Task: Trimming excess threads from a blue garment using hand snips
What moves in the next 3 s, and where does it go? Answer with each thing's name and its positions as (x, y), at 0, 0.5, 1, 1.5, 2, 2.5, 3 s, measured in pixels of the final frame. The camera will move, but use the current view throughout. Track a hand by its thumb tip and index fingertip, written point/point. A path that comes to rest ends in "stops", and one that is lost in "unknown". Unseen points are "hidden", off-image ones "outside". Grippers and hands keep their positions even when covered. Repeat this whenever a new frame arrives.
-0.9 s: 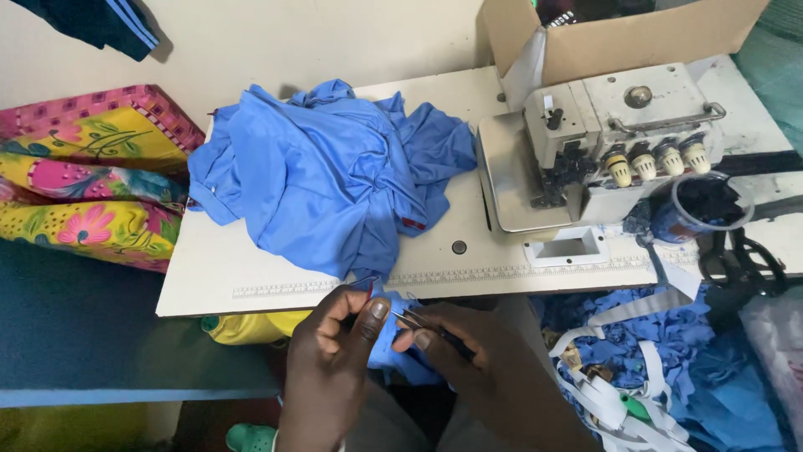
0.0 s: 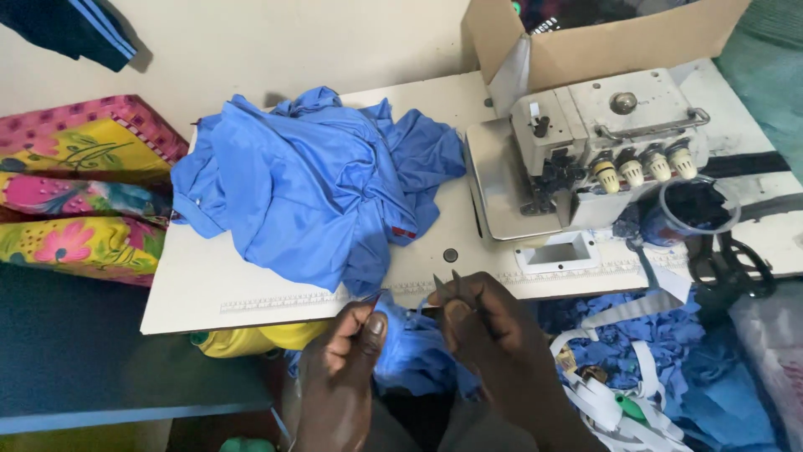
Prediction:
black thread snips: (449, 294) (443, 309) (429, 314) (430, 304) (443, 302) (455, 299) (442, 289)
blue garment with dark red trim: (409, 352) (417, 380) (407, 387) (403, 391) (425, 353) (431, 380) (410, 379)
left hand: (379, 314)/(390, 332) (409, 326)/(415, 335) (385, 331)/(362, 380) (395, 357)/(414, 332) (406, 347)/(412, 313) (410, 333)/(403, 360) (381, 334)/(383, 350)
right hand: (453, 304)/(433, 307) (420, 313)/(418, 324) (405, 325)/(421, 345) (398, 313)/(409, 327) (409, 358)/(420, 302) (440, 320)/(421, 320) (416, 292)/(441, 325)

